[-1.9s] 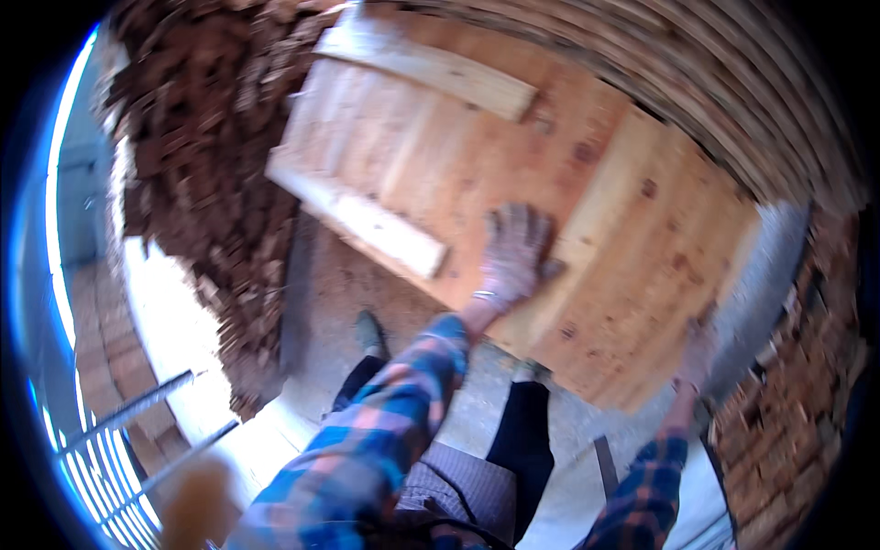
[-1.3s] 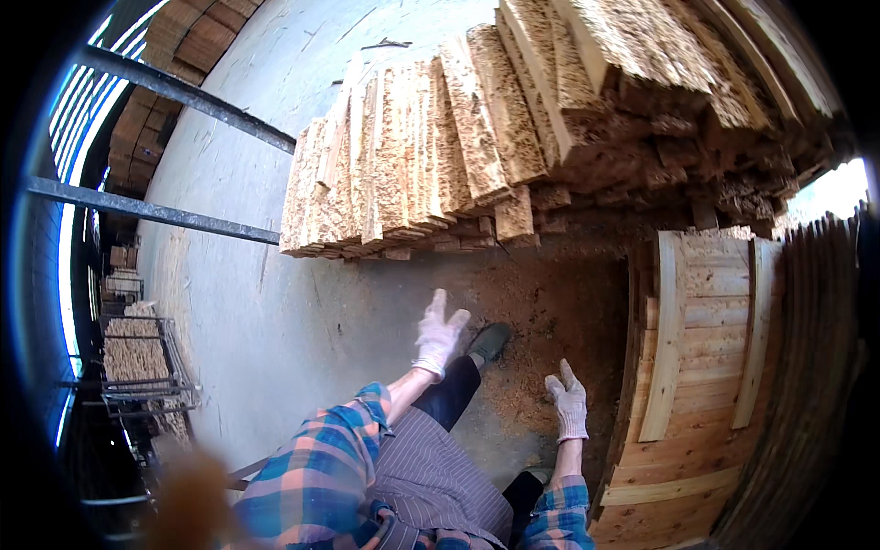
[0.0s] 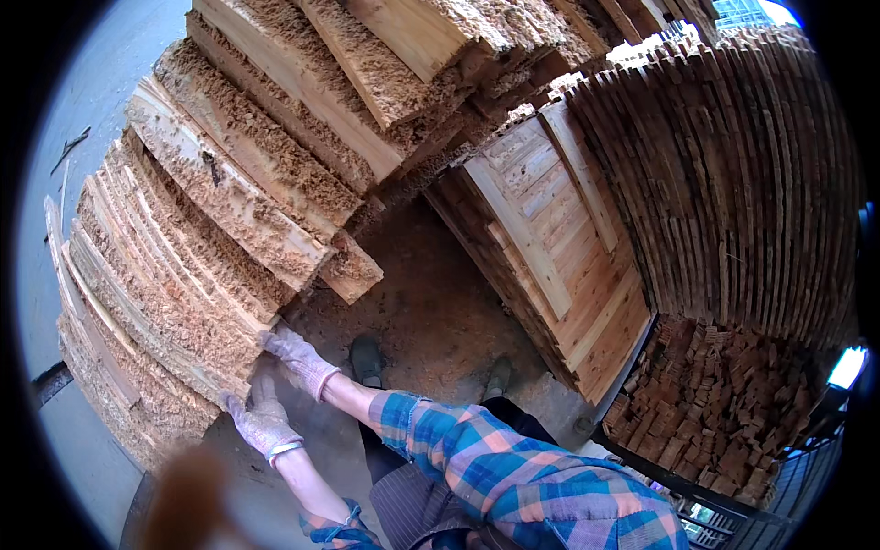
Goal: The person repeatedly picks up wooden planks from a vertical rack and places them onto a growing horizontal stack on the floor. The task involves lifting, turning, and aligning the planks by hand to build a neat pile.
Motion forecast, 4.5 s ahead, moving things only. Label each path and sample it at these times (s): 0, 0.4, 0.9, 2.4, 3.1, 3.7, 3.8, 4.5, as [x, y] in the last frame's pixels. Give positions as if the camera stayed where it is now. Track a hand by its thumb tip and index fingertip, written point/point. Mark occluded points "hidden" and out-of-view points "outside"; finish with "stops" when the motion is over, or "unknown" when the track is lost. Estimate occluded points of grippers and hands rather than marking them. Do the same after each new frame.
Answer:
bundle of rough wooden planks: [168, 275] [137, 303] [143, 321] [527, 393] [517, 393] [576, 248] [576, 247] [556, 223]
pale wooden plank: hidden hidden hidden hidden hidden [565, 255] [562, 253] [606, 300]
left hand: [223, 397]/[224, 386] [217, 427]/[211, 418] [233, 411]/[226, 402] [473, 414]/[479, 412] [468, 438]/[456, 441] [553, 242]/[542, 231] [558, 245]/[546, 231] [561, 239]/[558, 200]
right hand: [257, 341]/[253, 332] [253, 368]/[251, 356] [277, 350]/[272, 349] [513, 389]/[499, 396] [503, 400]/[493, 402] [558, 254]/[582, 254] [559, 255]/[579, 255] [613, 323]/[607, 303]

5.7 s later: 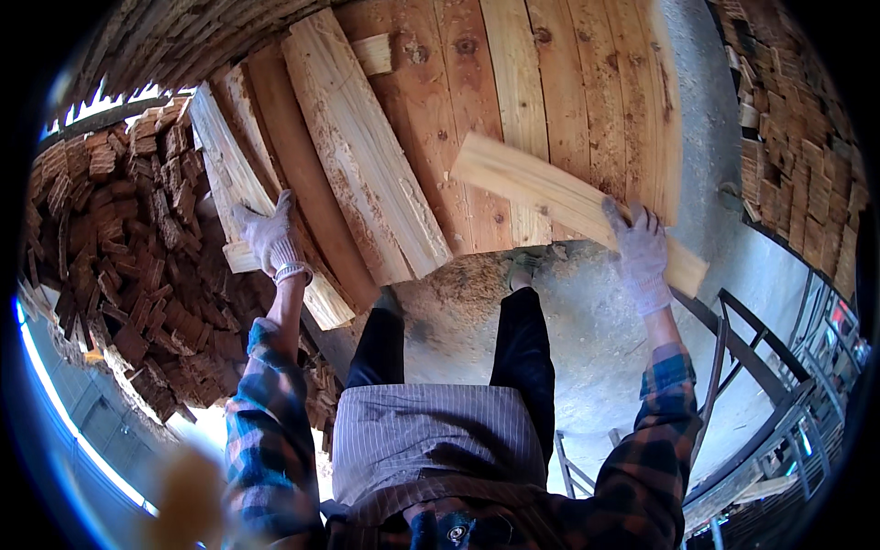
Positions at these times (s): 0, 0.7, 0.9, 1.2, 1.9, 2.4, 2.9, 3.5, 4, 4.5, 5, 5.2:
bundle of rough wooden planks: [282, 199] [270, 204] [277, 196] [270, 197] [269, 201] [254, 201] [233, 208] [233, 181] stops
pale wooden plank: [577, 203] [538, 210] stops
pale wooden plank: [369, 144] [369, 144] [373, 129] [482, 51] [502, 30] stops
smooth tan wooden plank: hidden hidden hidden [364, 148] [364, 148] [426, 126] [451, 118] [433, 126] [430, 129] [403, 121] [387, 122] [380, 121]
pinkish wooden plank: hidden [315, 173] [315, 173] [315, 173] [315, 173] [315, 173] [315, 173] [304, 177] [225, 212] [219, 182] [205, 177] [203, 177]
left hand: [290, 197]/[230, 216] [282, 207]/[243, 214] [290, 201]/[251, 209] [290, 209]/[245, 213] [293, 207]/[248, 213] [271, 209]/[230, 217] [255, 221]/[219, 223] [300, 213]/[283, 195] [222, 222]/[216, 211] [210, 184]/[213, 180] [230, 182]/[203, 176] [230, 181]/[204, 172]
right hand: [613, 246]/[606, 198] [439, 188]/[452, 129] [370, 174]/[393, 115] [559, 131]/[533, 65] [353, 178]/[359, 117] [405, 159]/[418, 129] [430, 148]/[441, 119] [415, 150]/[438, 129] [426, 158]/[444, 137] [399, 153]/[423, 133] [384, 146]/[410, 125] [383, 148]/[405, 122]

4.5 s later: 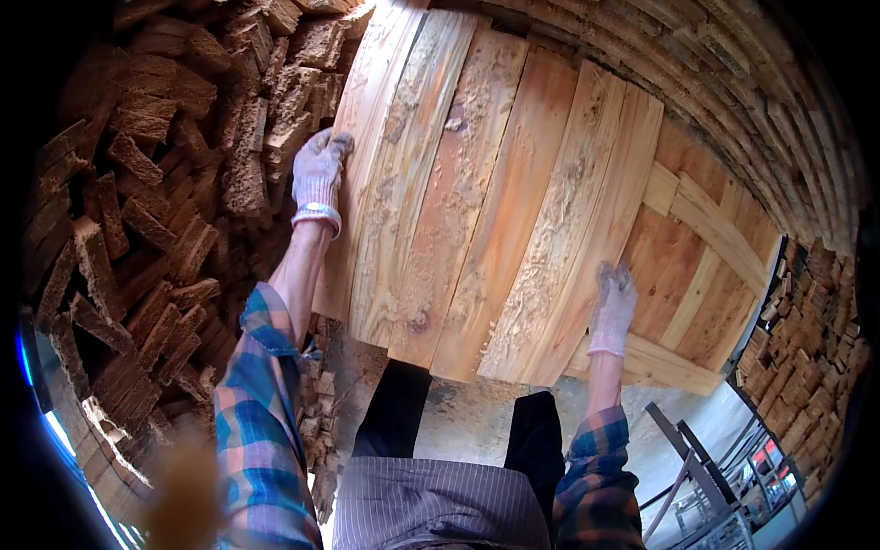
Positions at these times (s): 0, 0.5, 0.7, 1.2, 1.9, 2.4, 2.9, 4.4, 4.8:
smooth tan wooden plank: [609, 236] [608, 236] [609, 234] [610, 235] [616, 252] [591, 285] stops
pinkish wooden plank: [357, 144] [356, 129] [360, 129] [361, 138] [379, 141] [369, 160] stops
left hand: [346, 140]/[345, 134] [391, 164]/[351, 125] [401, 167]/[360, 121] [356, 149]/[337, 145] [359, 147]/[351, 154] [414, 408]/[386, 378] [367, 507]/[367, 502] [308, 493]/[315, 479] [314, 491]/[319, 482]
right hand: [606, 273]/[619, 260] [604, 262]/[617, 248] [602, 264]/[619, 246] [604, 268]/[616, 251] [617, 277]/[630, 264] [607, 246]/[614, 215] [374, 463]/[361, 440] [286, 464]/[267, 438] [276, 464]/[263, 443]

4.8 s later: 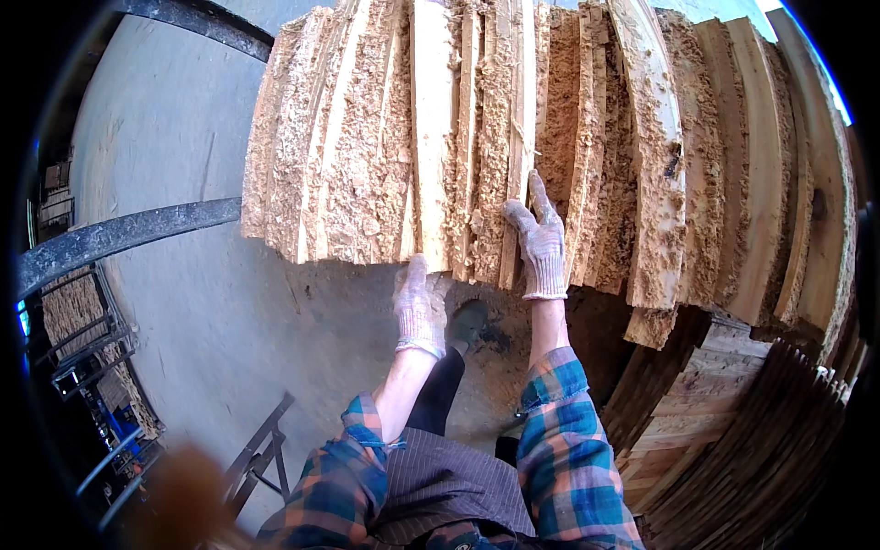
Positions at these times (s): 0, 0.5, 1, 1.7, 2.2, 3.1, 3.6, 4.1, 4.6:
bundle of four wooden planks: [474, 144] [481, 151] [485, 148] [476, 241] [516, 425] [511, 434] [631, 476] [639, 458] [640, 459]
left hand: [415, 258]/[415, 253] [425, 266]/[412, 257] [434, 258]/[425, 255] [467, 332]/[463, 317] [499, 466]/[489, 446] [512, 469]/[505, 444] [610, 506]/[622, 483] [650, 455]/[665, 441] [652, 444]/[670, 439]
right hand: [509, 205]/[532, 176] [509, 210]/[537, 182] [512, 204]/[541, 177] [525, 319]/[533, 291] [545, 476]/[533, 460] [517, 448]/[507, 438] [606, 504]/[611, 495] [607, 497]/[607, 493] [629, 487]/[630, 482]

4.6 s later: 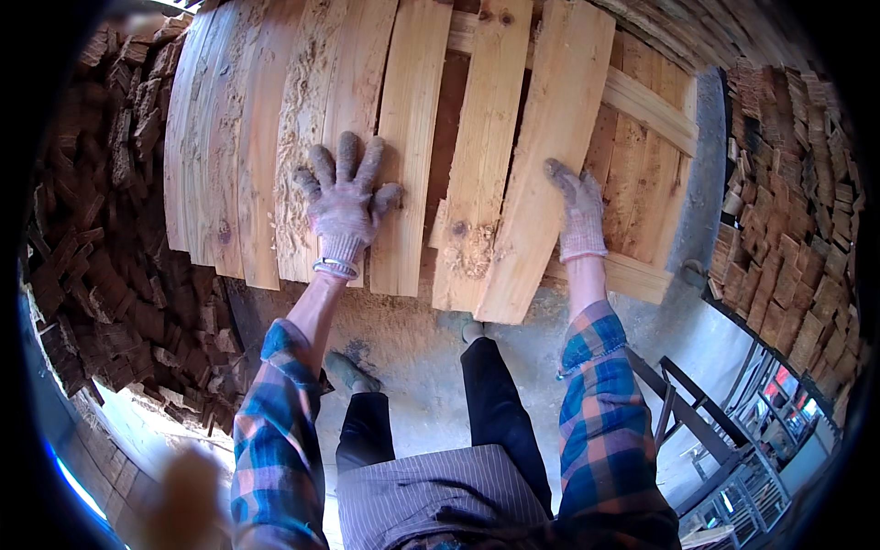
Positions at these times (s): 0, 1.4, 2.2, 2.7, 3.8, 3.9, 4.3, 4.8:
bundle of four wooden planks: [481, 158] [510, 139] stops
bundle of sawdust-covered planks: [216, 456] [216, 456] [216, 456] [218, 457] [233, 455] [234, 459] [251, 484] [329, 419]
left hand: [393, 189]/[376, 144] [404, 185]/[376, 141] [275, 474]/[279, 483] [263, 477]/[273, 465] [279, 487]/[287, 477] [276, 483]/[282, 475] [315, 506]/[315, 493] [342, 432]/[366, 420]
right hand: [559, 171]/[553, 163] [612, 179]/[638, 149] [305, 413]/[297, 390] [251, 463]/[227, 439] [261, 449]/[269, 445] [255, 453]/[265, 447] [277, 478]/[292, 462] [388, 390]/[395, 387]

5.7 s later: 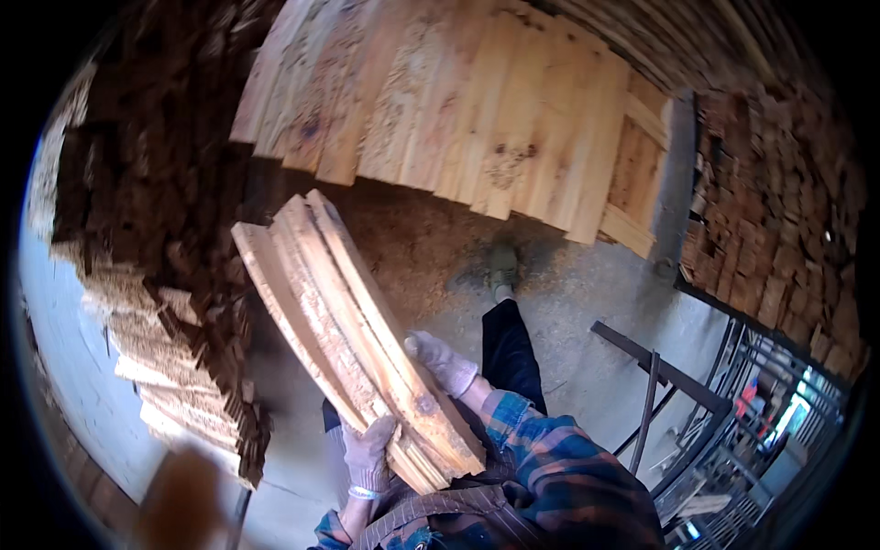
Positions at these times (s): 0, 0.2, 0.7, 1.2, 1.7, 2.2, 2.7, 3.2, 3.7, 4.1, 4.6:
bundle of sawdust-covered planks: [357, 337] [474, 211] [625, 151] [489, 96] [489, 87] [480, 85] [478, 85] [488, 88] [325, 198] [376, 220] [333, 195]
knotty wooden plank: hidden hidden [636, 179] [626, 158] [634, 167] [657, 176] [655, 158] stops
narrow bark-edged wooden plank: hidden hidden hidden hidden hidden hidden hidden [629, 271] [571, 267] [633, 230] [448, 85]
left hand: [391, 421]/[363, 408] [475, 362]/[434, 325] [594, 208]/[559, 166] [511, 122]/[486, 73] [506, 124]/[484, 79] [504, 121]/[488, 76] [503, 123]/[479, 78] [510, 97]/[477, 54] [347, 184]/[303, 173] [367, 204]/[333, 220] [330, 191]/[300, 201]
right hand: [410, 348]/[401, 340] [508, 283]/[513, 251] [639, 203]/[635, 192] [627, 169]/[623, 167] [636, 186]/[631, 179] [649, 184]/[668, 175] [627, 159]/[654, 146] [625, 273]/[627, 270] [596, 268]/[590, 266] [628, 241]/[629, 236] [486, 141]/[481, 86]

